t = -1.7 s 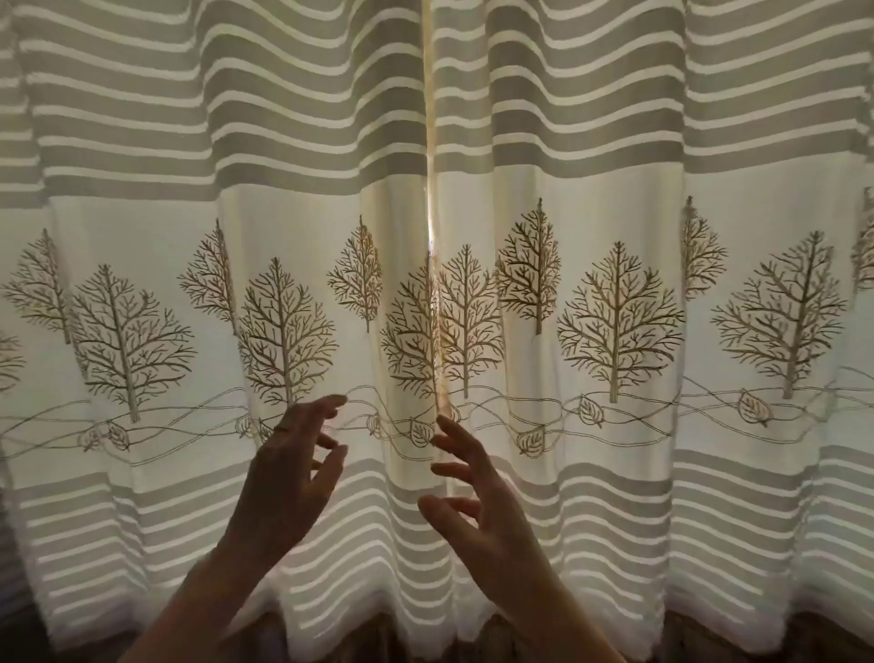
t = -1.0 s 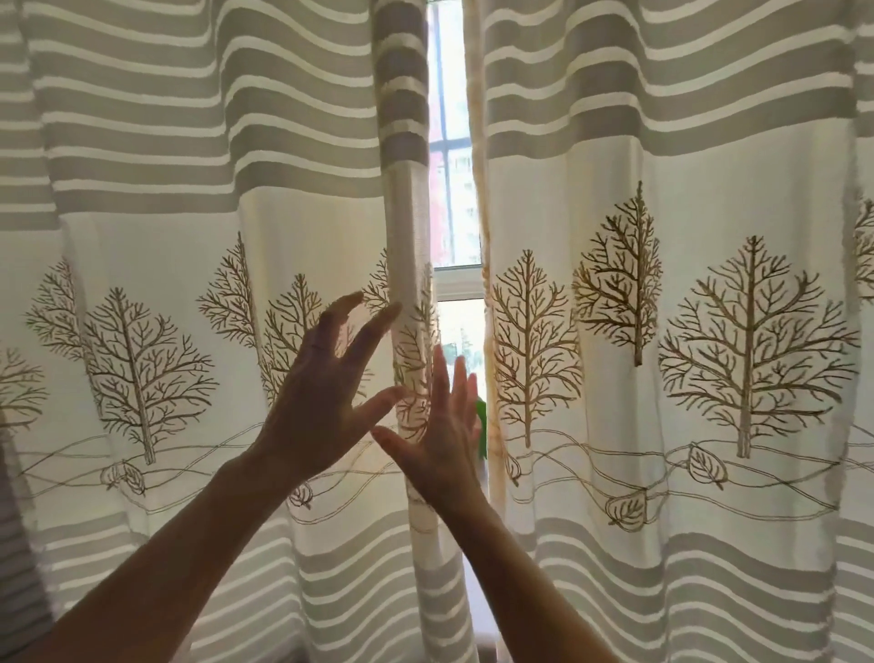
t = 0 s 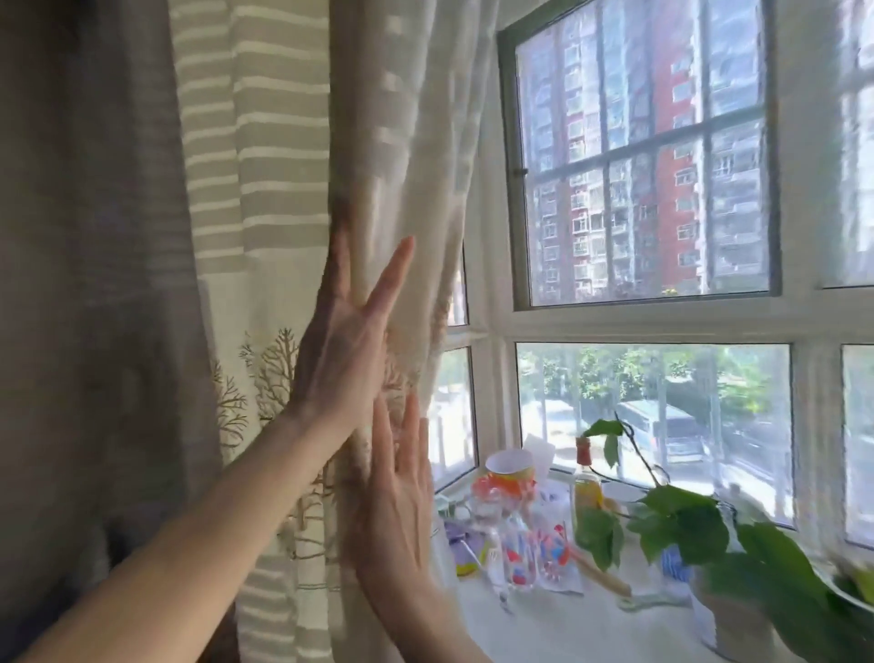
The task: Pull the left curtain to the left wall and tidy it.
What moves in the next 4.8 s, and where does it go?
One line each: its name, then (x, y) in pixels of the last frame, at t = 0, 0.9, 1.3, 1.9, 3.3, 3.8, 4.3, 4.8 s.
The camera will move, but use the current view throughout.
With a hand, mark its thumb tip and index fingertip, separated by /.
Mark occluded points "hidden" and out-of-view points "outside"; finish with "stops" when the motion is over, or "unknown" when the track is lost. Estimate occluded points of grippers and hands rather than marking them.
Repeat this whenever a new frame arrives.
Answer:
striped curtain with tree pattern: (335, 328) (149, 319) (141, 319) (176, 313) (174, 324) (130, 327) (94, 333) (108, 343)
left hand: (369, 327)/(411, 235) (149, 359)/(166, 313) (167, 351)/(188, 302) (148, 322)/(157, 281) (250, 352)/(249, 309) (158, 323)/(171, 299) (103, 326)/(111, 296) (115, 337)/(119, 302)
right hand: (346, 457)/(385, 395) (108, 433)/(170, 379) (62, 441)/(142, 380) (139, 409)/(129, 347) (192, 415)/(230, 374) (158, 391)/(162, 363) (106, 393)/(102, 358) (67, 391)/(104, 356)

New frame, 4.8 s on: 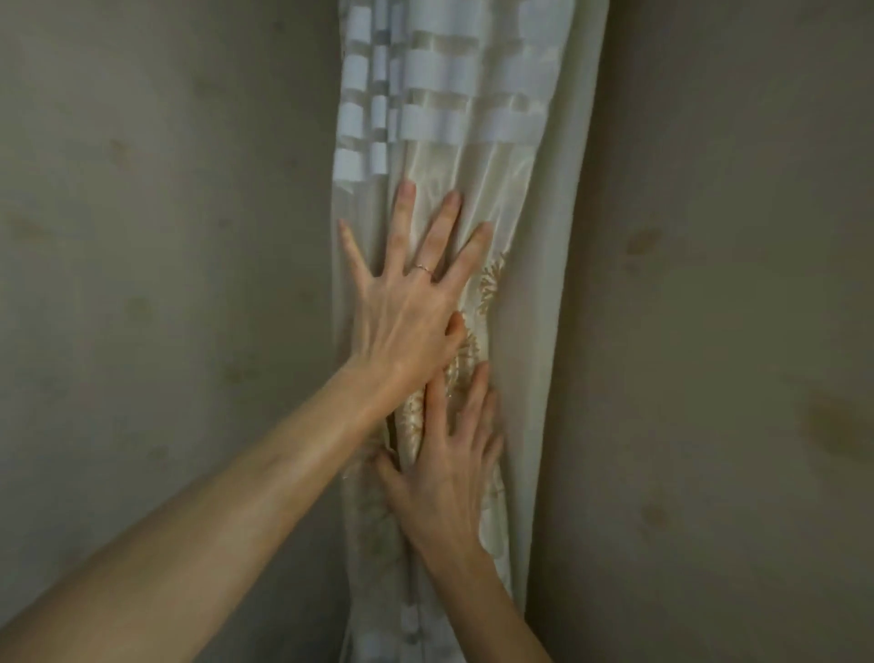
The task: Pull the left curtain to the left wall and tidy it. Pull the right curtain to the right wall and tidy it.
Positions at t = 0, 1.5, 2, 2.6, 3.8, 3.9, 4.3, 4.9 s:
striped curtain with tree pattern: (444, 328) (411, 269) (378, 283) (386, 307) hidden hidden hidden hidden
left hand: (456, 315)/(483, 221) (406, 280)/(435, 235) (372, 261)/(379, 231) (385, 306)/(394, 265) unknown
right hand: (370, 439)/(441, 360) (395, 369)/(415, 318) (382, 346)/(376, 317) (391, 400)/(388, 352) unknown

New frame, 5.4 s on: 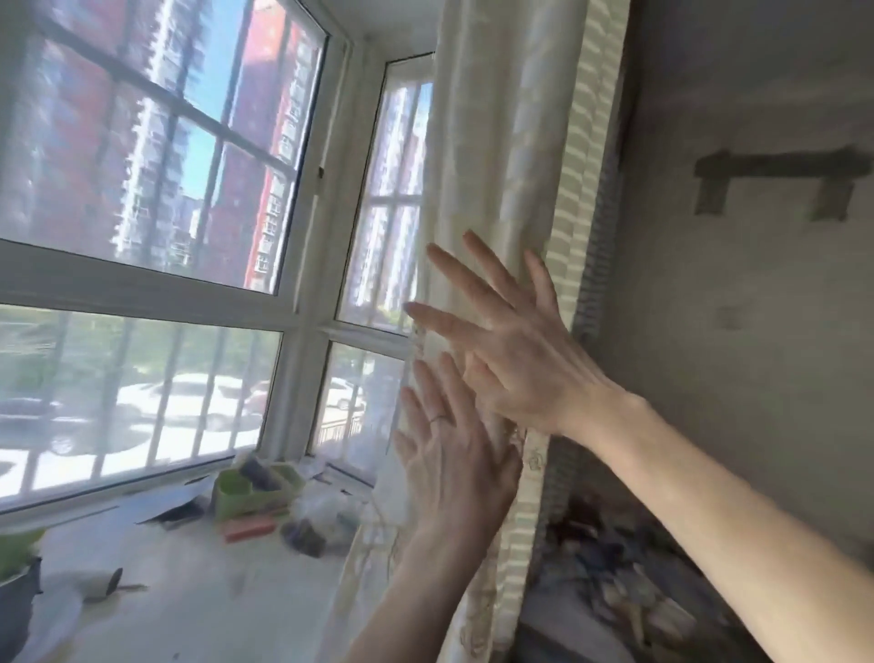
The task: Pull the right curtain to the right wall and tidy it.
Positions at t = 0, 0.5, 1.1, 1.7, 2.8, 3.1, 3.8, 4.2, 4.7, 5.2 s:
striped curtain with tree pattern: (492, 314) (525, 346) (540, 345) (557, 357) (574, 343) (567, 349) (566, 338) (567, 347) (578, 341) (573, 341)
left hand: (512, 435)/(443, 358) (532, 408)/(517, 352) (560, 402)/(553, 366) (576, 388)/(526, 360) (564, 383)/(564, 375) (577, 387)/(556, 357) (566, 391)/(560, 367) (560, 371)/(557, 359) (570, 379)/(565, 362) (577, 385)/(569, 356)
right hand: (465, 350)/(415, 306) (524, 322)/(509, 289) (561, 352)/(552, 332) (542, 350)/(533, 324) (568, 352)/(565, 340) (568, 353)/(564, 334) (559, 351)/(555, 332) (555, 342)/(554, 326) (563, 349)/(564, 332) (562, 348)/(563, 329)

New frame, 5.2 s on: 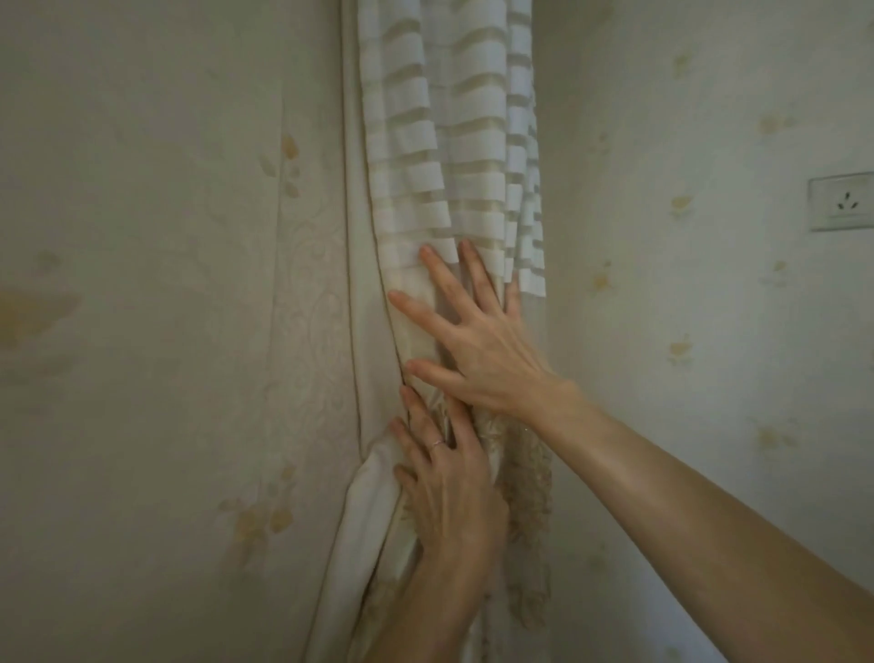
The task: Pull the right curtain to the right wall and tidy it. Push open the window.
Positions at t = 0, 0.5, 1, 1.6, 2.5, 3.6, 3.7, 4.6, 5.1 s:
striped curtain with tree pattern: (451, 328) (475, 363) (491, 373) (485, 376) (440, 472) hidden hidden hidden hidden
left hand: (492, 482)/(442, 385) (461, 420)/(451, 383) (480, 397)/(474, 363) (456, 433)/(449, 391) unknown
right hand: (408, 359)/(399, 285) (427, 340)/(425, 289) (458, 341)/(459, 302) (439, 348)/(442, 301) (149, 335)/(305, 223) unknown

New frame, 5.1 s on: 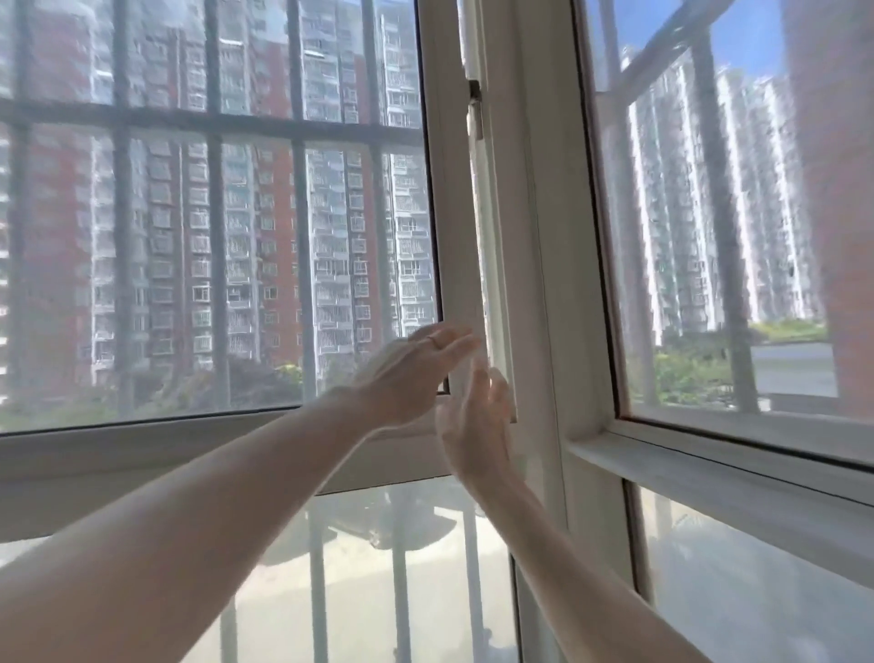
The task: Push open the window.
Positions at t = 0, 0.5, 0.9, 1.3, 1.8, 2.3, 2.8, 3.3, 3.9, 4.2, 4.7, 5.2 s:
sliding window pane with white frame: (212, 178) (259, 202) (221, 206) (136, 161) (95, 167) (36, 166) (57, 161) (55, 179) outside outside outside outside
left hand: (431, 353)/(482, 325) (477, 357)/(494, 347) (454, 360)/(461, 344) (371, 380)/(406, 349) (319, 381)/(356, 353) (234, 389)/(302, 353) (254, 368)/(296, 332) (209, 360)/(274, 330) (133, 373)/(177, 336) (85, 377)/(128, 339) (24, 381)/(71, 344) outside
right hand: (449, 409)/(476, 353) (442, 399)/(488, 356) (416, 401)/(456, 358) (355, 422)/(391, 357) (294, 426)/(338, 360) (222, 460)/(279, 369) (213, 430)/(297, 372) (220, 443)/(272, 379) (117, 457)/(173, 383) (73, 463)/(128, 387) outside/(65, 396) outside

